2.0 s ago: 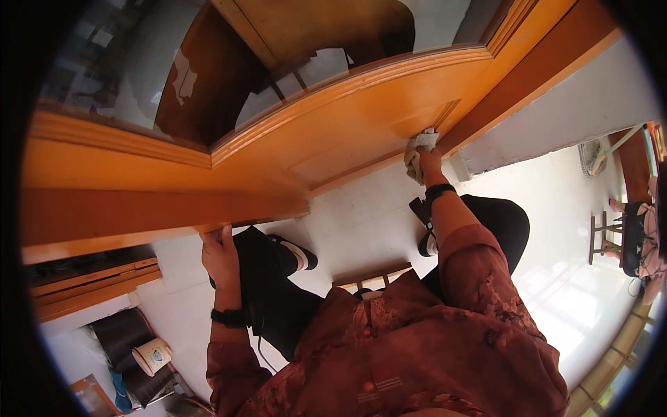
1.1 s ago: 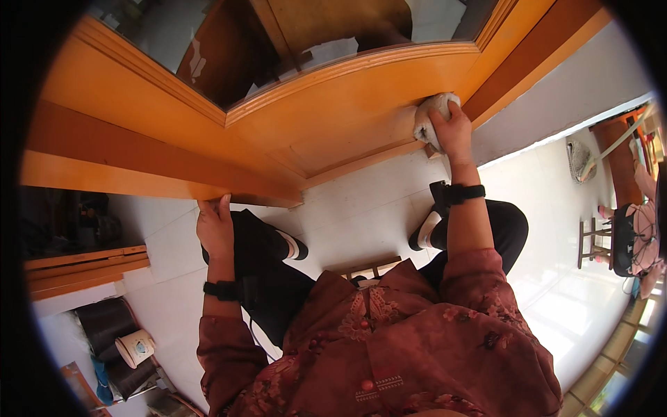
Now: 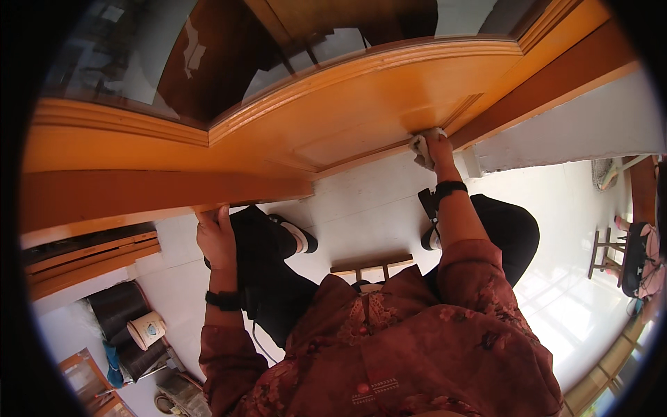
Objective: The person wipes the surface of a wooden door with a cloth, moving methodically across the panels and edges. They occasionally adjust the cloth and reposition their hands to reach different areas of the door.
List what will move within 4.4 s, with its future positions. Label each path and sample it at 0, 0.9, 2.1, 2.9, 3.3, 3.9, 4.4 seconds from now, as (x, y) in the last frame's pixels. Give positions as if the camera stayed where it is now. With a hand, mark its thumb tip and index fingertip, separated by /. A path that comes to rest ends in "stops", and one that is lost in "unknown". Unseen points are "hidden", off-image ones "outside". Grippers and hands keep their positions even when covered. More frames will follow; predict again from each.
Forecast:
off-white cleaning cloth: (424, 146) (441, 128) (435, 130) (441, 126) (422, 149) (392, 157) (413, 135)
right hand: (422, 135)/(427, 135) (447, 119)/(453, 113) (440, 111)/(434, 113) (445, 117)/(454, 107) (427, 137)/(432, 135) (395, 140)/(392, 141) (417, 119)/(411, 117)

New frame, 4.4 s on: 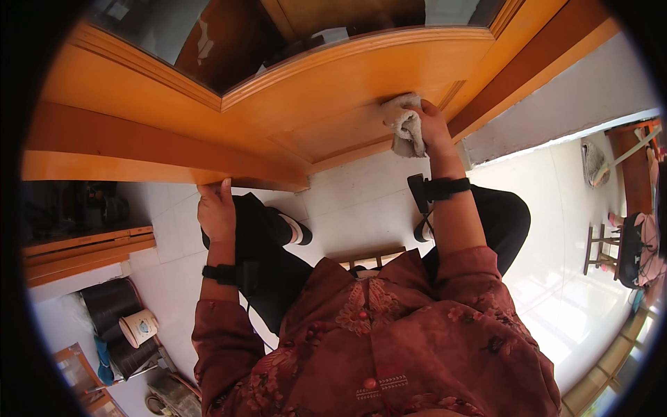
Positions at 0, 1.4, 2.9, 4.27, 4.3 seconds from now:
off-white cleaning cloth: (404, 123) (386, 124) (369, 133) (347, 138) (349, 138)
right hand: (408, 107)/(403, 106) (383, 109)/(376, 105) (362, 116)/(357, 115) (343, 118)/(337, 118) (343, 119)/(339, 120)

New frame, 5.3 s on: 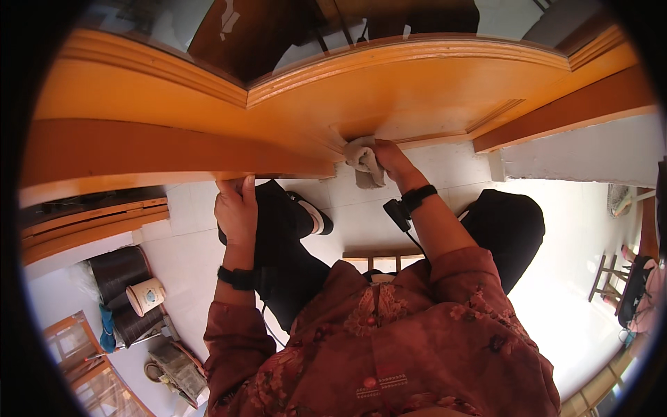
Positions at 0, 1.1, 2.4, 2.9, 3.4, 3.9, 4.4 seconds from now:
off-white cleaning cloth: (363, 161) (357, 167) (378, 161) (386, 160) (454, 144) (389, 158) (369, 161)
right hand: (363, 146)/(356, 148) (360, 157)/(359, 156) (382, 155)/(385, 152) (391, 153)/(393, 149) (461, 140)/(464, 138) (392, 153)/(397, 148) (375, 154)/(375, 147)

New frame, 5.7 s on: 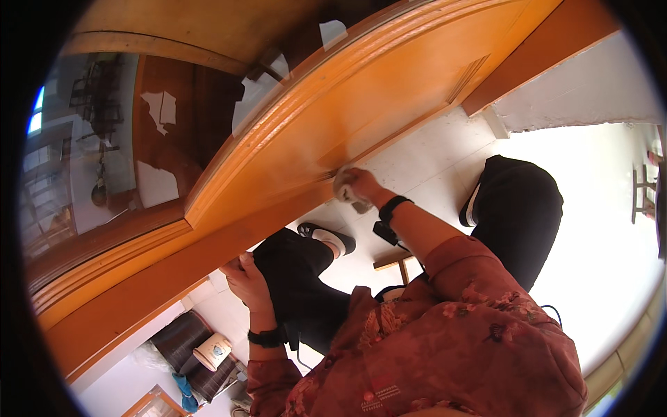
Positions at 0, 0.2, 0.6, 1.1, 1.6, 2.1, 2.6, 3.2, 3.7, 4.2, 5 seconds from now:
off-white cleaning cloth: (347, 188) (335, 197) (410, 145) (428, 123) (426, 129) (452, 93) (447, 102) (432, 121) (441, 103) (439, 95) (416, 125)
right hand: (349, 190)/(345, 182) (334, 191)/(334, 184) (416, 133)/(415, 130) (436, 114)/(438, 109) (437, 121)/(436, 120) (456, 82)/(460, 74) (451, 95)/(458, 83) (436, 111)/(441, 105) (445, 92)/(454, 81) (438, 98)/(457, 81) (424, 112)/(427, 108)

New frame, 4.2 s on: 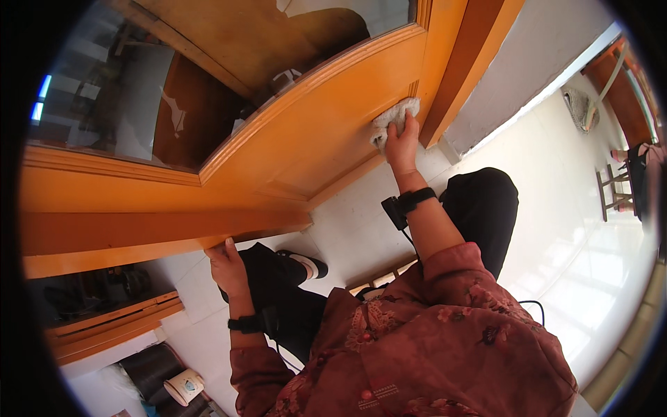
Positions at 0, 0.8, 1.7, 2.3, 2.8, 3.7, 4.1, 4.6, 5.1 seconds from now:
off-white cleaning cloth: (392, 122) (380, 157) (397, 123) (393, 150) (393, 138) (331, 153) (329, 156) (397, 112) (339, 152)
right hand: (391, 124)/(405, 110) (386, 145)/(389, 142) (399, 125)/(408, 111) (397, 144)/(406, 136) (394, 129)/(404, 121) (328, 152)/(340, 131) (330, 147)/(334, 134) (404, 100)/(407, 91) (339, 143)/(347, 131)

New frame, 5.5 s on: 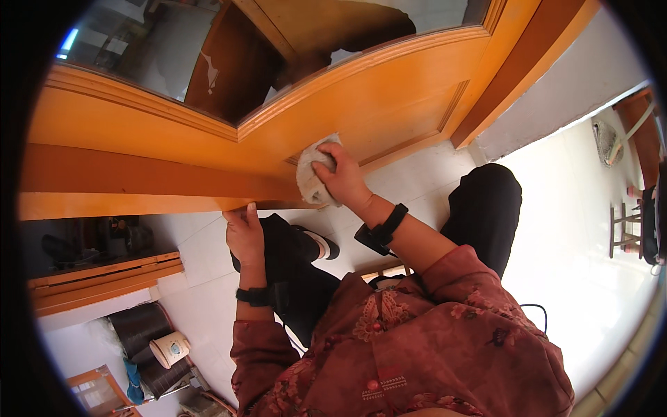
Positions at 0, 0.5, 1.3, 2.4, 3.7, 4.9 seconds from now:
off-white cleaning cloth: (316, 171) (327, 166) (420, 115) (366, 142) (325, 170) (393, 145)
left hand: (251, 204)/(232, 203) (249, 204)/(231, 205) (248, 204)/(231, 204) (247, 203)/(228, 203) (251, 204)/(232, 203) (349, 154)/(387, 144)
right hand: (315, 163)/(321, 147) (330, 149)/(327, 138) (431, 102)/(432, 97) (368, 129)/(369, 120) (325, 159)/(328, 148) (407, 145)/(401, 117)

